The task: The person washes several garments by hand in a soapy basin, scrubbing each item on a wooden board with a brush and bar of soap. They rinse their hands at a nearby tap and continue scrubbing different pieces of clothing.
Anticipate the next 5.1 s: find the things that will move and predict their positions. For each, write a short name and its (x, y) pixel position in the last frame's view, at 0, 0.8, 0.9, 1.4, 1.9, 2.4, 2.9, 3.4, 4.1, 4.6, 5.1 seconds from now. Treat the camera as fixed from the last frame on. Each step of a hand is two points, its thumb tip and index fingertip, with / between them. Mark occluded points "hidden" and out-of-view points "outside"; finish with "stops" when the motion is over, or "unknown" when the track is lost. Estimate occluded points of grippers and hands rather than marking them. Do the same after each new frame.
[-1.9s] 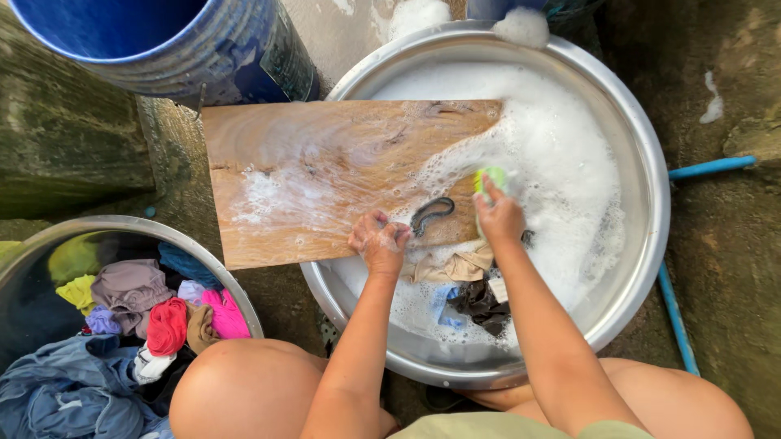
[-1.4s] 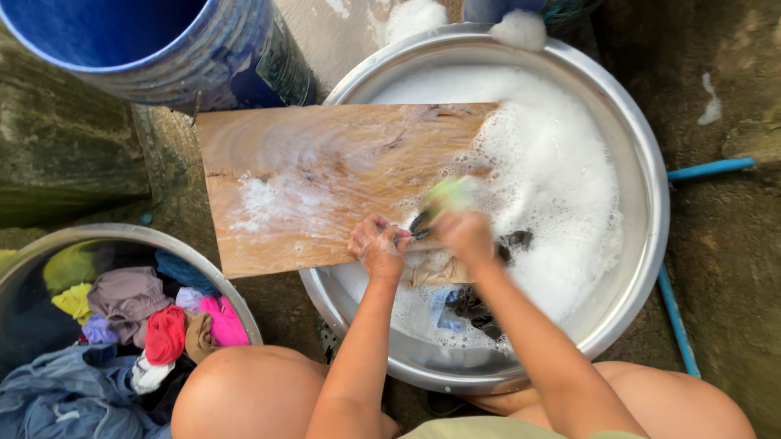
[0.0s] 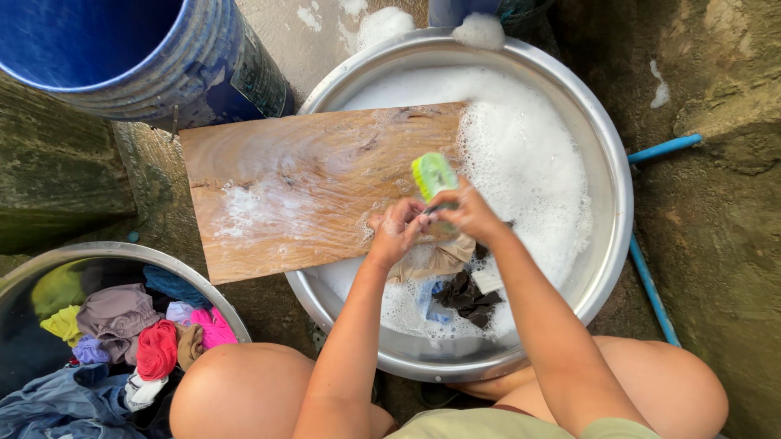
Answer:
green scrub brush: (434, 178) (433, 198) (390, 225) (414, 186) (464, 177) (506, 226) stops
black hair tie: (437, 209) (404, 208) (412, 201) (404, 214) (418, 202) (563, 205) (494, 241) hidden hidden (716, 77) (665, 68)
left hand: (427, 218)/(423, 214) (397, 231)/(388, 224) (393, 232)/(386, 223) (396, 233)/(387, 229) (407, 227)/(399, 220) (494, 240)/(485, 223) (471, 202)/(497, 212) (473, 207)/(501, 206) (659, 171)/(659, 136) outside outside
right hand: (428, 216)/(425, 209) (421, 227)/(432, 200) (398, 242)/(396, 215) (410, 201)/(410, 178) (446, 218)/(453, 172) (563, 215)/(572, 206) (487, 242)/(492, 238) (525, 236)/(500, 234) (612, 163)/(596, 157) (756, 65)/(762, 25) (694, 44)/(696, 34)

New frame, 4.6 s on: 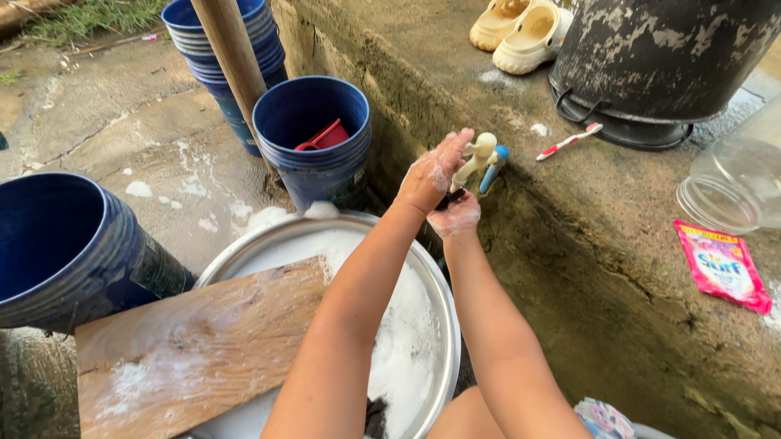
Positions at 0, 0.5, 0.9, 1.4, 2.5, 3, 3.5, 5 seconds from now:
black hair tie: (449, 199) (442, 201) hidden hidden (432, 201) (431, 209) hidden (486, 146)
left hand: (454, 169)/(469, 138) (455, 158)/(456, 151) (420, 187)/(437, 200) (434, 191)/(439, 181) (441, 199)/(438, 196) (417, 199)/(419, 211) (496, 176)/(470, 152) (470, 138)/(463, 131)
right hand: (461, 189)/(452, 174) (449, 187)/(445, 183) (439, 195)/(431, 198) (455, 207)/(448, 190) (451, 197)/(436, 195) (443, 200)/(435, 202) (445, 190)/(441, 181) (498, 127)/(507, 121)

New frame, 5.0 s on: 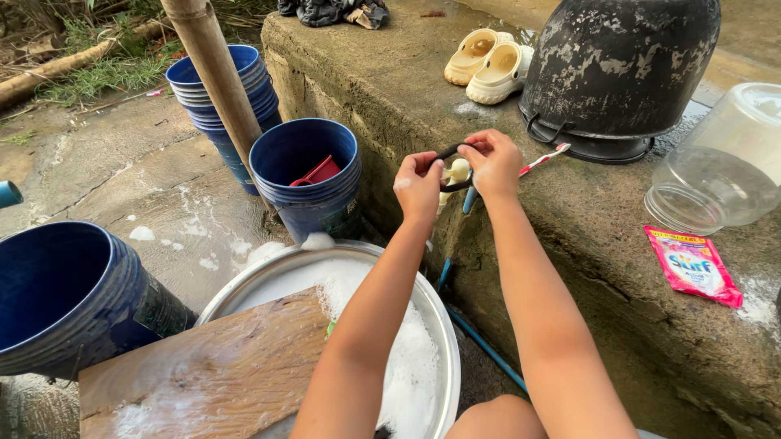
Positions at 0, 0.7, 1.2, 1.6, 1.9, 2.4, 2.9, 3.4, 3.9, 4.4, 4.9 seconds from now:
green scrub brush: (332, 328) (332, 328) (332, 328) (332, 328) (332, 328) (340, 334) (395, 328) stops
black hair tie: (455, 168) (453, 191) (466, 208) stops
beige garment: (294, 411) (294, 411) (294, 411) (294, 411) (294, 411) (260, 404) (256, 372) (311, 408) outside outside outside
left hand: (439, 163)/(433, 157) (462, 202)/(447, 185) (411, 317)/(407, 307) (340, 431)/(324, 420) outside/(344, 436) (338, 411)/(338, 413) (335, 394)/(334, 402) outside (321, 399)/(321, 403) (345, 405)/(354, 403) (331, 422)/(341, 408)
right hand: (462, 151)/(469, 144) (464, 189)/(466, 183) (414, 308)/(410, 306) (375, 423)/(395, 392) (379, 400)/(395, 388) (365, 351)/(365, 320) (422, 374)/(428, 360) (388, 432)/(393, 415) (396, 389)/(391, 375) (339, 402)/(328, 399) outside

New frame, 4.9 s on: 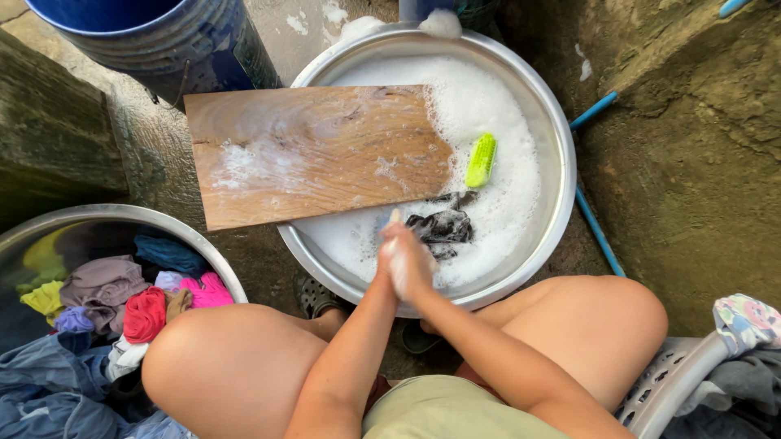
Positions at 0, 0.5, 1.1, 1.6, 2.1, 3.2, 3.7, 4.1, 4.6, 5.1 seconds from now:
green scrub brush: (481, 161) (481, 161) (481, 161) (481, 161) (481, 161) (481, 161) (471, 168) (407, 164) (463, 136) (413, 118)
beige garment: (395, 222) (406, 232) (395, 233) (389, 211) (404, 198) (374, 146) (363, 135) (363, 144) (368, 158) (365, 140)
left hand: (396, 229)/(409, 219) (420, 229)/(429, 222) (405, 223)/(413, 215) (398, 232)/(402, 223) (412, 210)/(407, 200) (331, 175)/(326, 174) (332, 181)/(323, 177) (328, 178)/(331, 178) (330, 181)/(318, 170) (378, 173)/(368, 162)
right hand: (389, 249)/(385, 238) (406, 246)/(409, 230) (404, 247)/(404, 231) (399, 231)/(404, 214) (402, 177)/(398, 184) (456, 119)/(467, 111) (464, 171)/(485, 165) (391, 191)/(396, 181) (444, 143)/(449, 147) (402, 127)/(404, 130)

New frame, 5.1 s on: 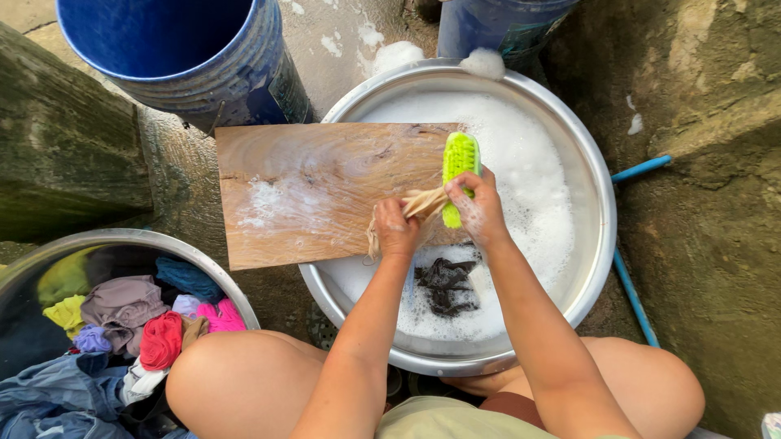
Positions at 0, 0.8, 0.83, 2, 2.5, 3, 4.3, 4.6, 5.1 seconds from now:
green scrub brush: (460, 174) (513, 211) (513, 216) (531, 212) (551, 258) (441, 192) (446, 185) (355, 226) (415, 191)
beige garment: (417, 207) (427, 222) (432, 219) (439, 236) (435, 247) (387, 233) (394, 220) (420, 207) (444, 194)
left hand: (412, 215)/(404, 204) (408, 198)/(425, 198) (412, 195)/(430, 195) (361, 256)/(367, 242) (349, 227)/(344, 230) (345, 233)/(336, 229) (326, 247)/(313, 235) (333, 247)/(325, 239) (404, 220)/(398, 214)
right hand: (449, 182)/(450, 185) (493, 224)/(496, 223) (489, 227)/(493, 227) (540, 251)/(537, 239) (541, 276)/(540, 269) (427, 205)/(426, 172) (443, 190)/(441, 196) (361, 244)/(363, 229) (411, 229)/(408, 202)

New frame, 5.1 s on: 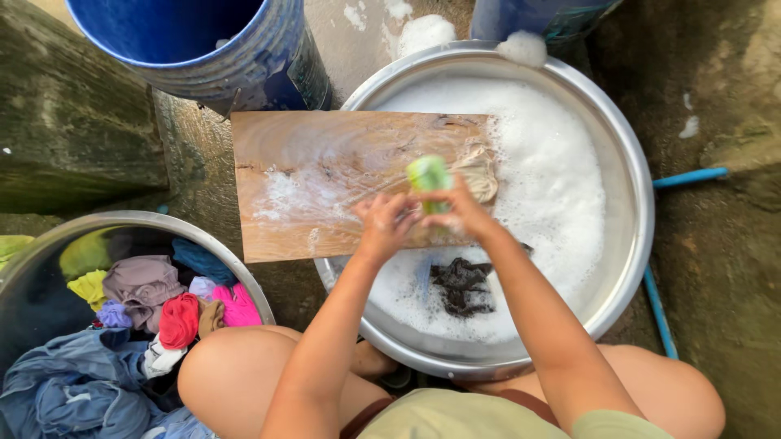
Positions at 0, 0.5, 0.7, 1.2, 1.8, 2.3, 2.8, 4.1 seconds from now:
green scrub brush: (430, 183) (597, 173) (596, 160) (389, 202) (454, 166) (426, 198) (378, 219) (634, 198)
beige garment: (461, 189) (489, 217) (467, 224) (417, 211) (399, 212) (409, 213) (425, 206) (482, 246)
left hand: (416, 216)/(410, 208) (425, 254)/(412, 241) (396, 251)/(386, 233) (326, 230)/(317, 229) (324, 226)/(315, 230) (329, 225)/(320, 232) (337, 229)/(330, 219) (393, 270)/(377, 257)
right hand: (422, 224)/(421, 194) (581, 197)/(591, 198) (581, 171)/(584, 169) (383, 211)/(383, 209) (445, 174)/(442, 174) (418, 215)/(417, 208) (379, 241)/(384, 237) (649, 164)/(621, 176)

